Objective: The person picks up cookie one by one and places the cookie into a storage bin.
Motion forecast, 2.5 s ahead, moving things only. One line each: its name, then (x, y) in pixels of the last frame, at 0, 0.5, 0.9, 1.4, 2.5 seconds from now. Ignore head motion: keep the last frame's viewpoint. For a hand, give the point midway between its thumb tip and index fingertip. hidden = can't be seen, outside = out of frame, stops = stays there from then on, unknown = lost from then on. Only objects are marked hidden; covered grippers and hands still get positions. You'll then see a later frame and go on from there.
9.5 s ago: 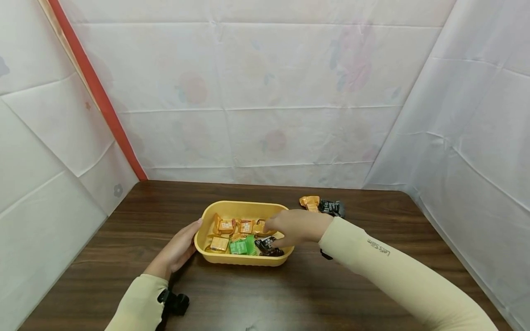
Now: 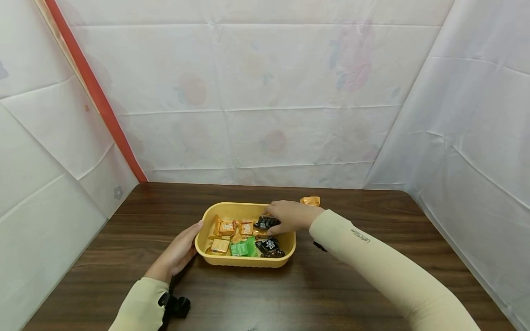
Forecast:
right hand: (257, 225) (260, 227) (266, 222) (280, 213) unknown

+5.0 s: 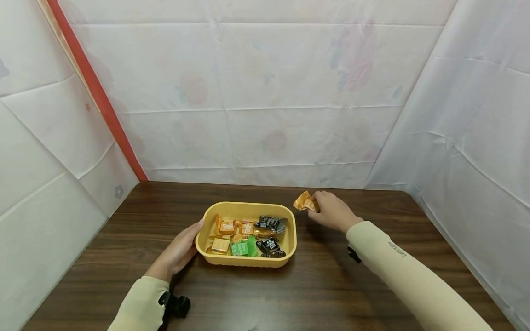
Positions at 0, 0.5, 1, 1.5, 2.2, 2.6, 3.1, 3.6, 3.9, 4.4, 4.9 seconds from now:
orange cookie packet: (306, 202) (306, 202) (301, 203) (284, 213) (264, 237) (262, 242) stops
right hand: (304, 207) (306, 208) (298, 209) (282, 218) (261, 239) (259, 244) (256, 247) (256, 247) (258, 248) (267, 242) (277, 235)

